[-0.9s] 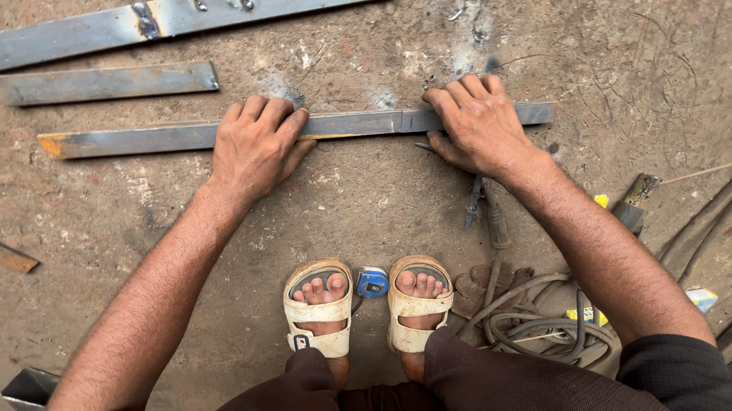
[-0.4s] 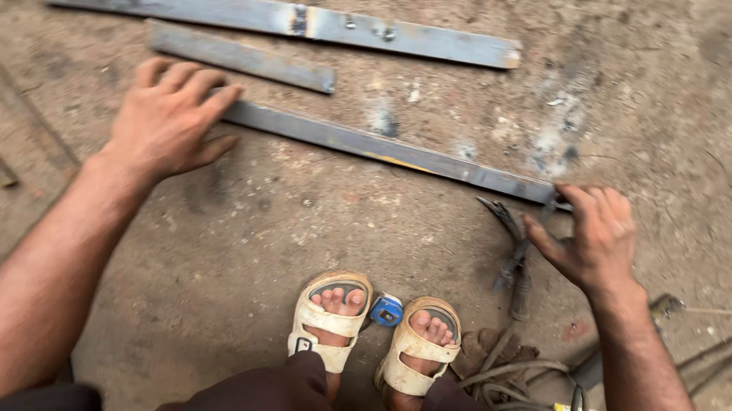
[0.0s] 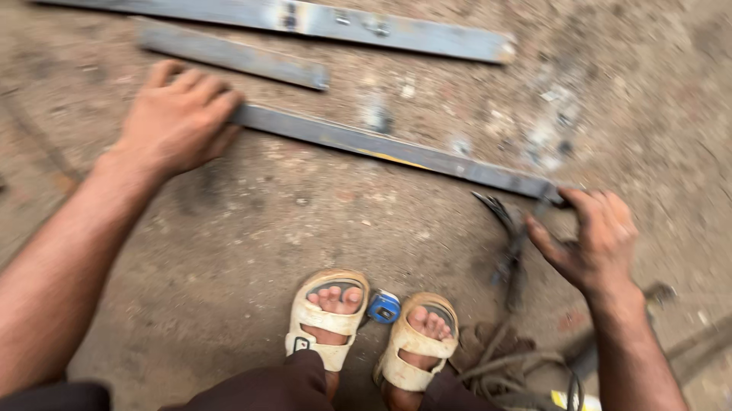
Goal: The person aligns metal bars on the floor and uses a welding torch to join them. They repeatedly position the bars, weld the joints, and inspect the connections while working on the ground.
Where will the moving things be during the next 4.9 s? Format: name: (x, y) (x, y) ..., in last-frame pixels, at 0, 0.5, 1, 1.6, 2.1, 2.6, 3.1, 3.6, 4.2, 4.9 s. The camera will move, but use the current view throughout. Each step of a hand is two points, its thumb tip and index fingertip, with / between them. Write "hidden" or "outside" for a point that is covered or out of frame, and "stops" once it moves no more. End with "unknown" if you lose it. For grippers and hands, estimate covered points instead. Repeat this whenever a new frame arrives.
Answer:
long steel bar with rusty orange end: (357, 142) (372, 141) (374, 144) (367, 143) (373, 145) (376, 144) (372, 144) (372, 143) (382, 142) (389, 135)
left hand: (237, 128)/(232, 95) (244, 132)/(241, 90) (250, 128)/(245, 89) (302, 156)/(300, 101) (349, 153)/(352, 126) (349, 152)/(349, 130) (389, 172)/(385, 131) (402, 167)/(404, 142) (399, 167)/(403, 129) (373, 148)/(370, 118)
right hand: (529, 218)/(562, 193) (528, 221)/(560, 198) (530, 224)/(563, 200) (517, 212)/(539, 183) (500, 199)/(514, 172) (499, 199)/(511, 172) (500, 198)/(511, 171) (499, 197)/(510, 173) (628, 273)/(660, 275) (616, 302)/(652, 325)

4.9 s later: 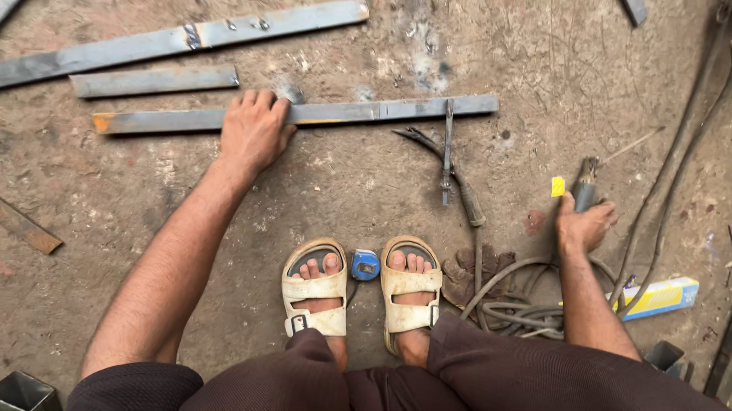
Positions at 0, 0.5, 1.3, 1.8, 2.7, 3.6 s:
welding electrode holder: (584, 194) (517, 204) (465, 202) (444, 208) (445, 207) (452, 205)
right hand: (565, 195)/(604, 202) (508, 213)/(508, 192) (454, 196)/(449, 193) (432, 208)/(431, 200) (430, 206)/(428, 199) (439, 203)/(441, 186)

